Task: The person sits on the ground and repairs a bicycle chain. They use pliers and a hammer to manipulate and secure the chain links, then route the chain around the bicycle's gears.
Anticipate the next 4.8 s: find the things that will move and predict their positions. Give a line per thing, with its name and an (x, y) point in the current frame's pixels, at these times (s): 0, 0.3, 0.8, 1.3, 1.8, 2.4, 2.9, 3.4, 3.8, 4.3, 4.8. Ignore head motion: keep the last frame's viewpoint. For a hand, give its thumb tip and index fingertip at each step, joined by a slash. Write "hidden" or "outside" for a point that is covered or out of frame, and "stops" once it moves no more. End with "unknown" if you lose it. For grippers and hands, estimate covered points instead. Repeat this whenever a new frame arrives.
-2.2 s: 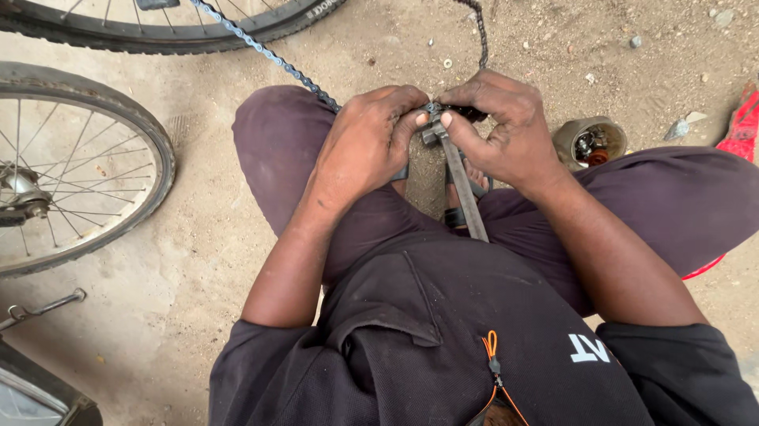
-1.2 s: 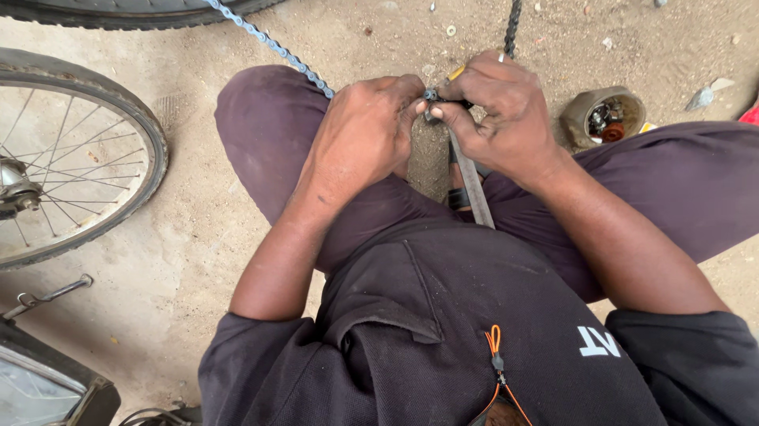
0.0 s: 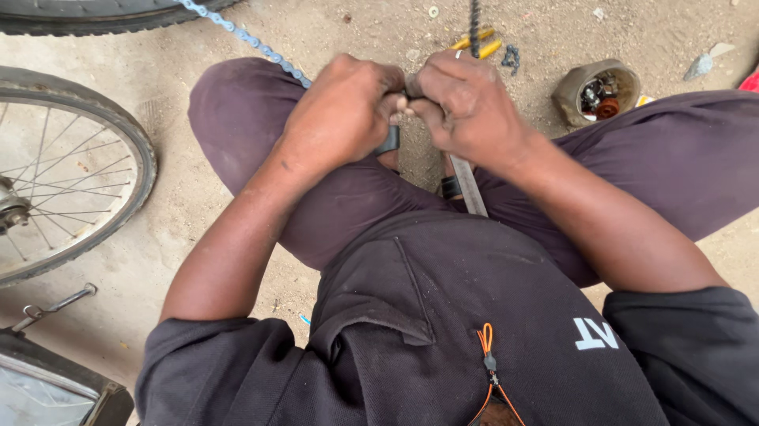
bicycle chain: (408, 90) (420, 54) (436, 28) (408, 13) (401, 16) (408, 19) (420, 16) (414, 12) stops
metal hammer: (463, 173) (463, 173) (463, 167) (416, 88) (408, 83) (412, 83) (419, 91) (411, 88) stops
yellow-handled pliers: (472, 46) (472, 46) (472, 46) (472, 46) (472, 46) (472, 46) (472, 46) (472, 46) (432, 20) (446, 16) (420, 13)
left hand: (399, 98)/(403, 93) (403, 57)/(409, 55) (424, 19)/(422, 32) (398, 0)/(396, 7) (390, 11)/(386, 11) (389, 16)/(392, 13) (402, 21)/(401, 13) (400, 9)/(396, 6) (404, 7)/(386, 5) (379, 7)/(386, 5) (385, 1)/(384, 8)
right hand: (416, 101)/(430, 97) (447, 50)/(448, 46) (444, 150)/(458, 139) (392, 66)/(404, 61) (385, 63)/(407, 62) (390, 64)/(420, 60) (402, 55)/(427, 54) (397, 58)/(424, 60) (458, 48)/(459, 37) (492, 43)/(490, 37) (470, 78)/(469, 69)

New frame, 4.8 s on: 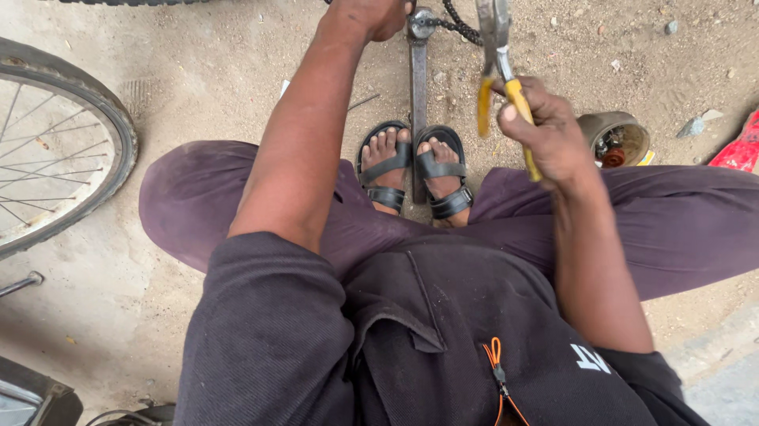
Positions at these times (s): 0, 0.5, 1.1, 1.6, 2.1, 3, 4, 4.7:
bicycle chain: (429, 21) (436, 20) (428, 22) (437, 18) (439, 22) (431, 11) outside (304, 30)
yellow-handled pliers: (499, 78) (454, 76) (439, 69) (450, 55) (451, 69) (491, 39) outside outside
left hand: (403, 3)/(399, 9) (407, 11)/(404, 11) (413, 14)/(405, 8) (408, 12)/(403, 8) (410, 10)/(403, 6) (414, 41)/(415, 31) outside (203, 102)/(195, 83)
right hand: (492, 113)/(489, 100) (443, 96)/(450, 96) (440, 80)/(449, 85) (451, 72)/(455, 76) (446, 89)/(454, 92) (464, 8)/(462, 5) outside outside

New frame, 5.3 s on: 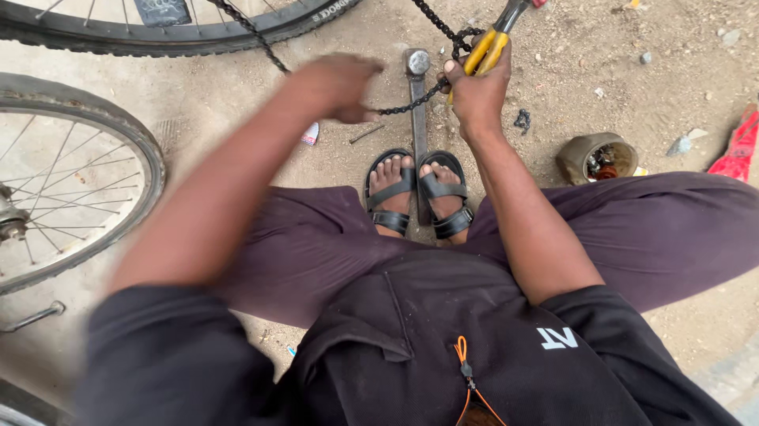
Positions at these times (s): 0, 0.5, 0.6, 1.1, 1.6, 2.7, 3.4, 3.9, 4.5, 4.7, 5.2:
bicycle chain: (409, 106) (441, 75) (440, 71) (436, 71) (433, 59) (425, 48) (420, 55) (426, 42) (424, 44) (426, 45) (426, 38)
yellow-handled pliers: (493, 39) (501, 39) (499, 37) (502, 62) (444, 84) (451, 91) (462, 67) (461, 76) (444, 91) (461, 70) (459, 77)
left hand: (363, 122)/(370, 69) (427, 72)/(429, 68) (422, 65)/(423, 66) (417, 60)/(411, 65) (414, 53)/(408, 61) (412, 53)/(409, 53) (413, 53)/(406, 53) (410, 47)/(407, 47) (411, 49)/(405, 52) (411, 50)/(406, 51) (407, 40)/(403, 42)
right hand: (453, 65)/(479, 41) (463, 60)/(497, 38) (459, 58)/(494, 37) (487, 63)/(483, 64) (445, 94)/(450, 89) (456, 85)/(453, 101) (462, 81)/(460, 88) (460, 89)/(453, 97) (447, 86)/(448, 109) (457, 81)/(452, 97) (452, 82)/(451, 99)

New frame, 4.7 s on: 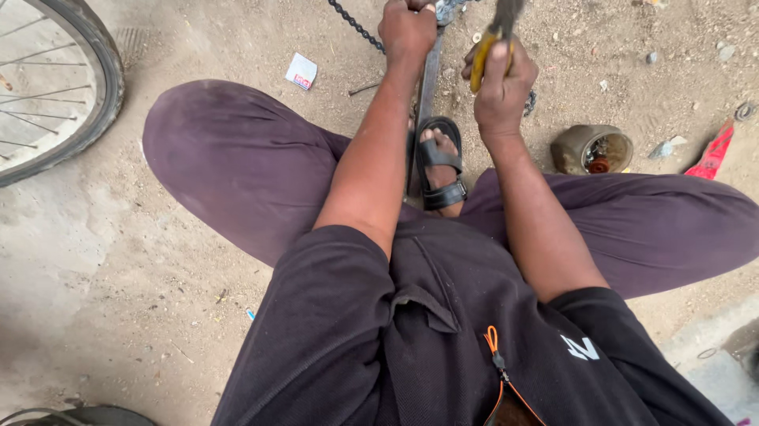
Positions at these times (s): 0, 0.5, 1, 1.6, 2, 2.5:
bicycle chain: (446, 7) outside outside (467, 24) (484, 19) (429, 15)
yellow-handled pliers: (496, 38) (492, 46) (475, 52) (486, 62) stops
left hand: (429, 9)/(424, 10) outside outside (452, 35)/(450, 34) (467, 34)/(480, 17) (474, 45)/(473, 38)
right hand: (488, 50)/(474, 68) (484, 50)/(473, 70) (472, 55)/(475, 80) (494, 12)/(482, 12) outside (474, 10)/outside

